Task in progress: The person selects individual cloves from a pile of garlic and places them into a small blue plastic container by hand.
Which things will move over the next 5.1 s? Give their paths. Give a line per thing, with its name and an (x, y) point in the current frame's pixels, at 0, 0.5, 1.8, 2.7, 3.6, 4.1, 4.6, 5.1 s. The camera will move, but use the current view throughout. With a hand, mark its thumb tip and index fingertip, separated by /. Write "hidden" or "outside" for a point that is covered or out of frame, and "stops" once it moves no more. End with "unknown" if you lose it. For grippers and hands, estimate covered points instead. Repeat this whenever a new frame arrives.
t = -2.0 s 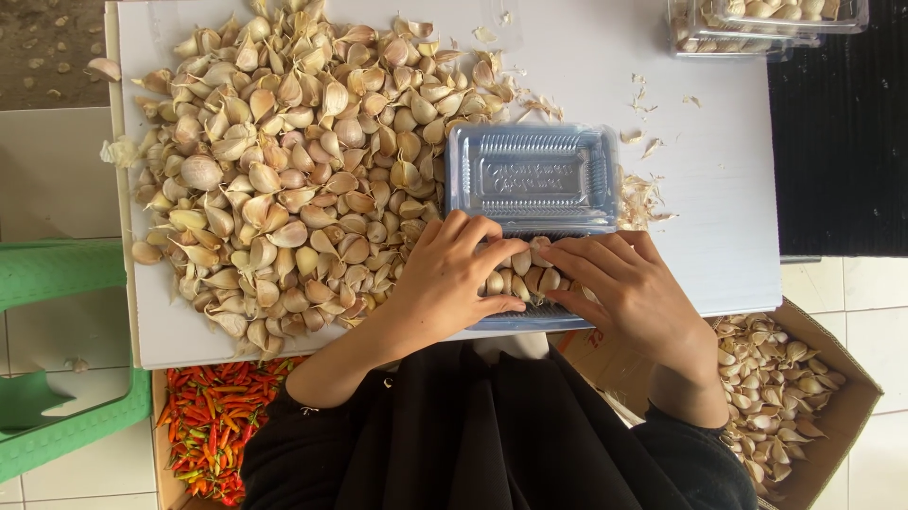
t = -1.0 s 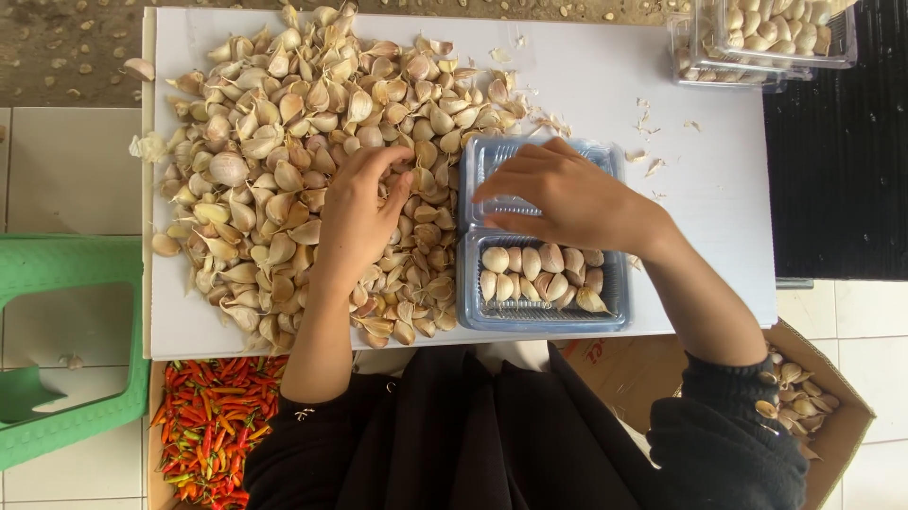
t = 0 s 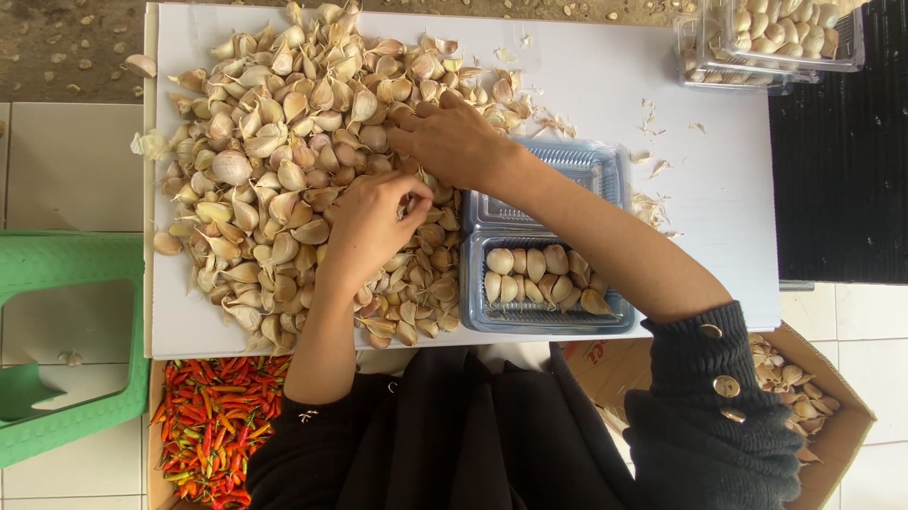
yellowish garlic clove: hidden hidden (513, 212) (493, 224) (497, 234) (499, 235) (500, 241) (498, 230)
left hand: (426, 205)/(429, 199) (424, 240)/(433, 222) (455, 217)/(473, 207) (482, 247)/(490, 216) (493, 249)/(492, 222) (491, 255)/(494, 229) (496, 256)/(498, 229) (489, 249)/(498, 221)
right hand: (424, 166)/(397, 143) (424, 159)/(423, 161) (514, 231)/(498, 201) (510, 235)/(497, 204) (509, 227)/(496, 224) (514, 226)/(497, 221) (514, 236)/(501, 234) (519, 241)/(504, 239)

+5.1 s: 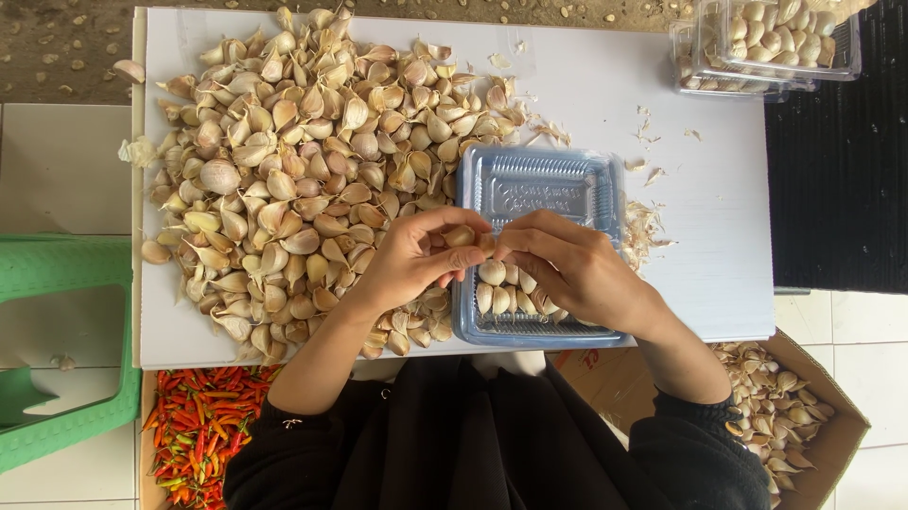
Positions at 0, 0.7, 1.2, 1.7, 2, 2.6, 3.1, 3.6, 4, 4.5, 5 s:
pale garlic clove: (458, 235) (464, 241) (474, 253) (472, 258) (474, 259) (466, 259) (463, 252) (460, 246) (459, 253) (463, 261) (462, 260)
yellowish garlic clove: (488, 242) (491, 251) (504, 267) (500, 274) (502, 271) (497, 266) (482, 243) (488, 259) (487, 270) (489, 275) (496, 275)
left hand: (480, 260)/(489, 232) (480, 261)/(493, 242) (490, 282)/(499, 251) (488, 290)/(498, 258) (495, 291)/(506, 256) (485, 281)/(500, 251) (468, 237)/(495, 221) (479, 263)/(484, 242) (483, 274)/(480, 253) (489, 291)/(488, 263) (489, 286)/(495, 259)
right hand: (510, 254)/(494, 253) (625, 213)/(620, 203) (567, 261)/(561, 243) (514, 275)/(507, 266) (518, 272)/(508, 266) (514, 268)/(506, 266) (629, 239)/(624, 235) (622, 239)/(623, 228) (491, 290)/(486, 261) (497, 288)/(489, 273) (501, 291)/(497, 266)

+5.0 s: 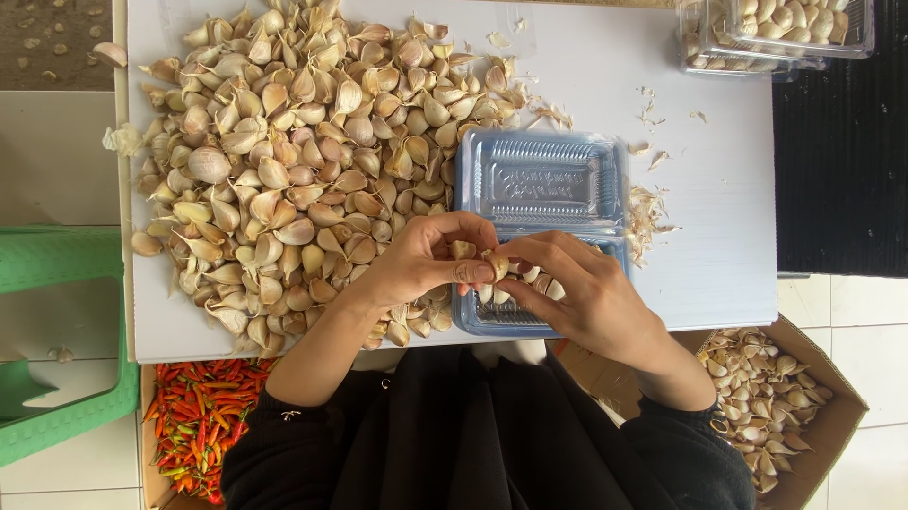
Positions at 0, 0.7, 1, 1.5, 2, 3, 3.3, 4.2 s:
pale garlic clove: (461, 249) (495, 249) (513, 280) (535, 309) (537, 312) (535, 307) stops
yellowish garlic clove: (497, 265) (627, 260) (592, 302) (568, 305) (570, 304) hidden hidden (564, 306)
left hand: (489, 275)/(495, 247) (490, 254)/(528, 226) (522, 297)/(538, 266) (550, 329)/(550, 305) (540, 322)/(541, 306) (537, 318)/(544, 301) (532, 317)/(538, 301) (542, 308)/(552, 304)
right hand: (502, 281)/(497, 255) (609, 281)/(611, 250) (600, 316)/(584, 291) (592, 310)/(582, 305) (610, 301)/(590, 292) (556, 303)/(549, 289) (546, 314)/(538, 298) (577, 306)/(569, 289)

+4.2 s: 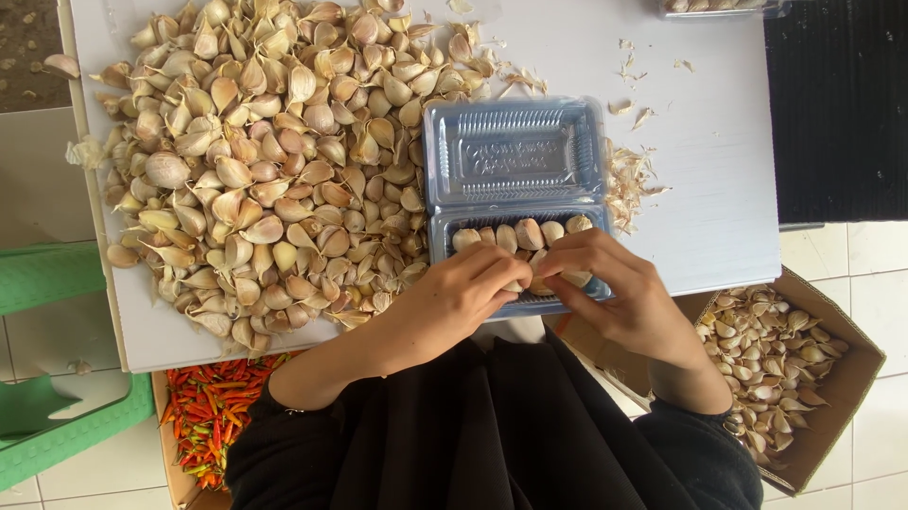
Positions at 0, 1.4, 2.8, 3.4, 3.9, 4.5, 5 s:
cream garlic clove: hidden hidden hidden (337, 170) (365, 182) (395, 190) (405, 201)
left hand: (516, 291)/(526, 286) (504, 286)/(515, 251) (364, 195)/(353, 172) (339, 178)/(342, 168) (370, 202)/(377, 173) (402, 214)/(400, 181) (404, 222)/(404, 188)
right hand: (551, 286)/(539, 269) (553, 251)/(538, 236) (396, 163)/(390, 158) (370, 169)/(337, 155) (393, 193)/(368, 167) (411, 187)/(390, 167) (425, 215)/(387, 195)

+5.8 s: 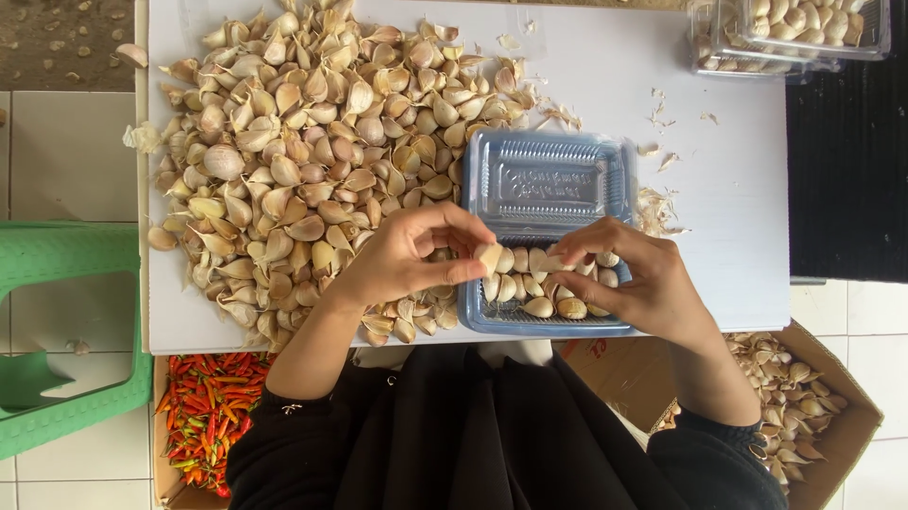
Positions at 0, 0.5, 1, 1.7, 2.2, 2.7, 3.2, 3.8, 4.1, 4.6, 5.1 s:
cream garlic clove: (488, 258) (515, 316) (517, 315) (515, 319) (509, 314) (506, 312) stops
small beige garlic clove: (545, 262) (536, 299) (531, 305) (526, 302) (522, 301) stops
left hand: (480, 277)/(493, 242) (509, 323)/(520, 316) (521, 324)/(523, 315) (516, 323)/(516, 320) (507, 314)/(510, 314) (505, 316)/(497, 314) (519, 309)/(528, 269) (511, 306)/(531, 261) (512, 306)/(528, 260) (512, 309)/(526, 267) (505, 294)/(509, 275)
right hand: (560, 280)/(565, 263) (557, 309)/(555, 296) (544, 311)/(536, 305) (543, 309)/(532, 310) (551, 309)/(543, 303) (545, 306)/(539, 303) (554, 306)/(551, 295) (562, 304)/(550, 296) (576, 275)/(575, 257) (573, 266)/(560, 254) (596, 264)/(593, 260)

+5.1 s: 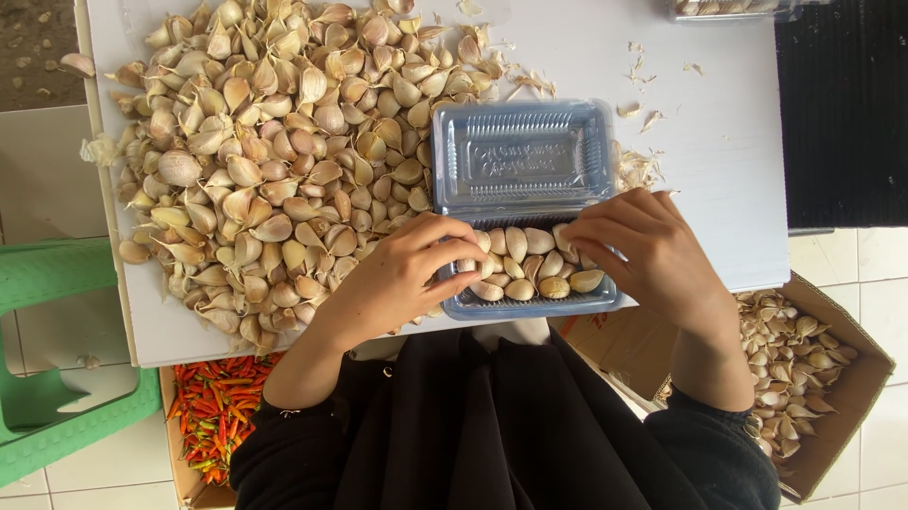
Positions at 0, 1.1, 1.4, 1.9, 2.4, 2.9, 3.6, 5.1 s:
left hand: (478, 280)/(481, 260) (480, 284)/(483, 262) (482, 276)/(489, 247) (481, 274)/(492, 249) (478, 273)/(475, 271) (363, 179)/(358, 152) (365, 193)/(366, 175) (339, 193)/(337, 145)
right hand: (572, 240)/(569, 236) (581, 236)/(575, 229) (527, 249)/(525, 234) (538, 241)/(529, 235) (526, 243)/(524, 242) (423, 175)/(427, 174) (381, 158)/(377, 153) (376, 208)/(369, 195)

